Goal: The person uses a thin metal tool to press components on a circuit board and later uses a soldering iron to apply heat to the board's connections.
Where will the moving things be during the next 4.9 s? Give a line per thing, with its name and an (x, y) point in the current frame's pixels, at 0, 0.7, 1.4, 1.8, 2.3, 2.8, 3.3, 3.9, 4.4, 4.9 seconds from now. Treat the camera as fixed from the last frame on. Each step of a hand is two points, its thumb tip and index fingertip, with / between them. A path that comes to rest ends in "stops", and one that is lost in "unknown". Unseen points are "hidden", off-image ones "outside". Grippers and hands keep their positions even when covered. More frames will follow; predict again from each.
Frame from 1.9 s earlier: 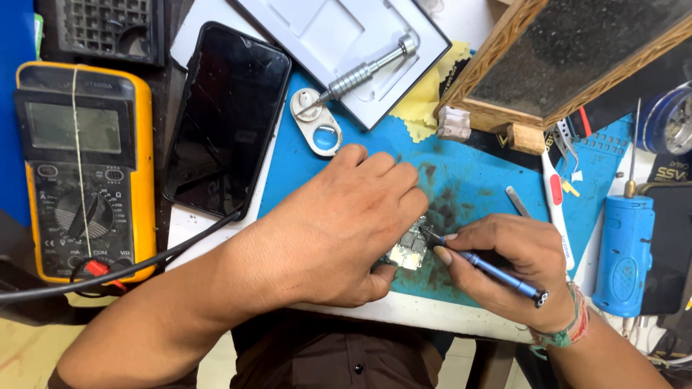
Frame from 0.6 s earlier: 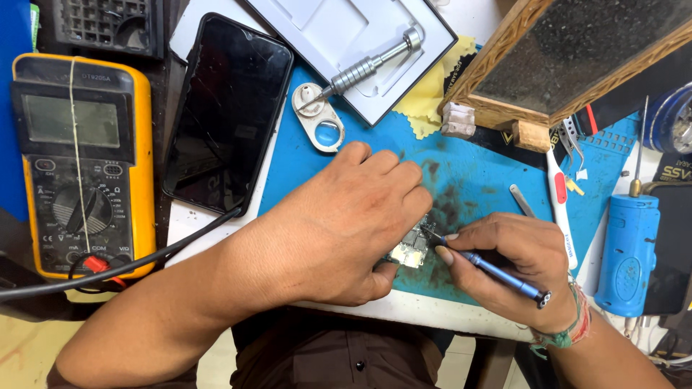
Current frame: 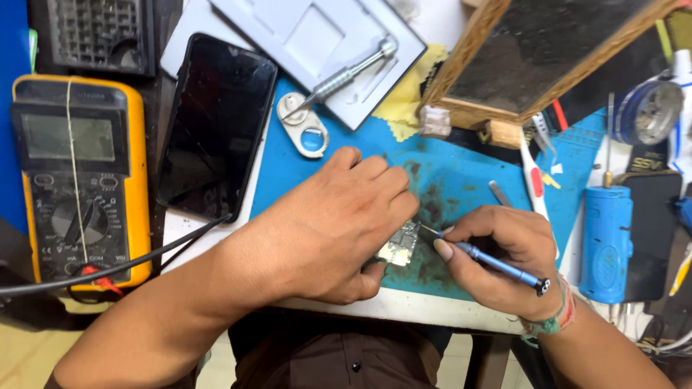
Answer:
small circuit board: (398, 242) (414, 223) (408, 228) stops
thin blue metal precision tool: (487, 258) (512, 236) (489, 258) (485, 259) (486, 257) (486, 256) (486, 254) stops
left hand: (374, 274)/(387, 224) (390, 259)/(391, 211) stops
right hand: (445, 245)/(456, 240) (467, 218)/(478, 215) (440, 243)/(449, 237) (436, 243)/(448, 236) (437, 242)/(449, 235) (437, 242)/(447, 235) (438, 241)/(449, 234) stops

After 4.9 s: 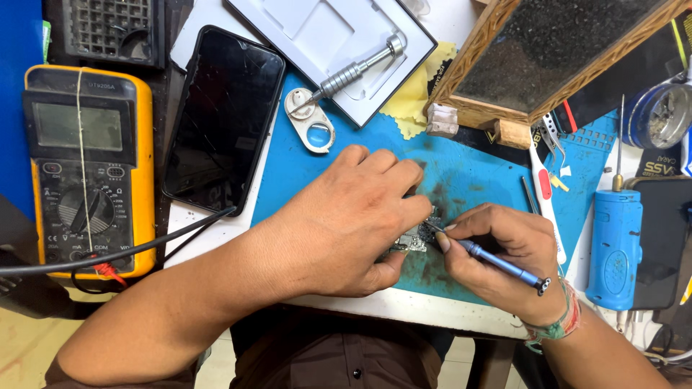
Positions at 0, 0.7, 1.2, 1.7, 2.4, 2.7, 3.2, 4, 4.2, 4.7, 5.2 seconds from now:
small circuit board: (414, 231) (414, 231) (415, 232) (414, 232) (414, 232) (416, 231) (402, 253) (395, 259) (393, 258) (390, 239) (388, 232)
thin blue metal precision tool: (492, 258) (493, 257) (492, 257) (489, 252) (489, 252) (495, 238) (478, 176) (487, 179) stops
green soldering iron: hidden hidden hidden hidden hidden hidden hidden hidden hidden (584, 325) (495, 285)
left hand: (397, 263)/(402, 223) (397, 260)/(403, 223) (397, 262)/(403, 223) (391, 261)/(396, 210) (391, 261)/(396, 211) (388, 259)/(397, 211) (403, 277)/(401, 199) (379, 288)/(389, 224) (376, 286)/(392, 230) (361, 258)/(407, 218) (367, 262)/(386, 214)
right hand: (446, 244)/(456, 236) (446, 242)/(456, 234) (448, 241)/(457, 234) (449, 238)/(457, 232) (450, 238)/(458, 231) (458, 225)/(468, 213) (502, 207)/(518, 193) outside (685, 324)/outside (564, 312)/(567, 306) (454, 271)/(462, 261)

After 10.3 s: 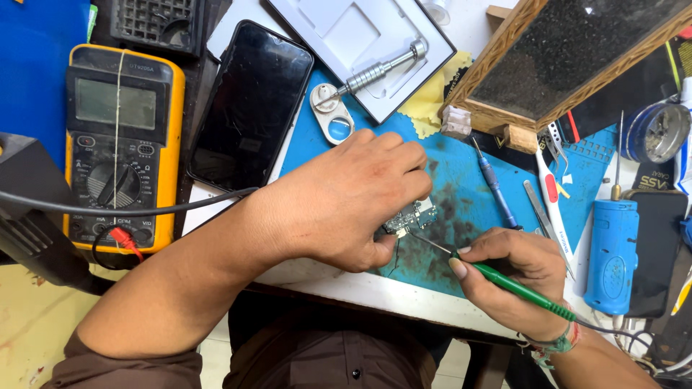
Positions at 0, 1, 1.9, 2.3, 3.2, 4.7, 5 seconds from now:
green soldering iron: (496, 278) (497, 276) (499, 274) (498, 274) (500, 279) (536, 222) (535, 221)
left hand: (384, 242)/(405, 200) (384, 242)/(403, 200) (384, 242)/(403, 198) (384, 243)/(403, 200) (382, 243)/(404, 199) (381, 235)/(400, 184) (382, 237)/(393, 187)
right hand: (458, 264)/(466, 257) (460, 262)/(468, 255) (461, 260)/(469, 253) (459, 261)/(468, 253) (462, 265)/(470, 258) (509, 200)/(520, 198) (508, 202)/(519, 200)

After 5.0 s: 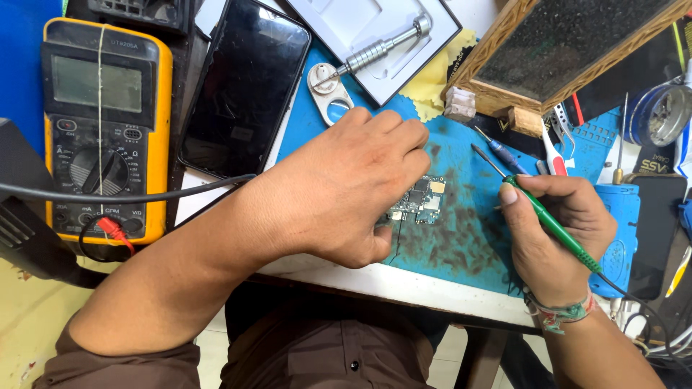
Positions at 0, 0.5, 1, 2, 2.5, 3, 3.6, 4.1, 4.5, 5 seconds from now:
small circuit board: (417, 199) (419, 200) (417, 202) (419, 204) (419, 205) (419, 206) (430, 194) (426, 186) (438, 198) (411, 199)
green soldering iron: (540, 211) (541, 213) (541, 254) (498, 269) (498, 270) (498, 272) (510, 258) (539, 270) (523, 271) (493, 262)
left hand: (382, 229)/(394, 177) (384, 229)/(395, 177) (379, 228)/(396, 178) (383, 228)/(397, 180) (382, 227)/(396, 182) (383, 229)/(394, 182) (397, 217)/(429, 165) (386, 208)/(423, 162) (406, 217)/(441, 169) (377, 223)/(394, 175)
right hand: (512, 191)/(523, 189) (512, 192)/(523, 188) (499, 229)/(510, 223) (458, 257)/(467, 246) (457, 259)/(468, 248) (458, 260)/(468, 249) (481, 258)/(488, 247) (508, 268)/(520, 266) (493, 268)/(501, 262) (454, 249)/(465, 244)

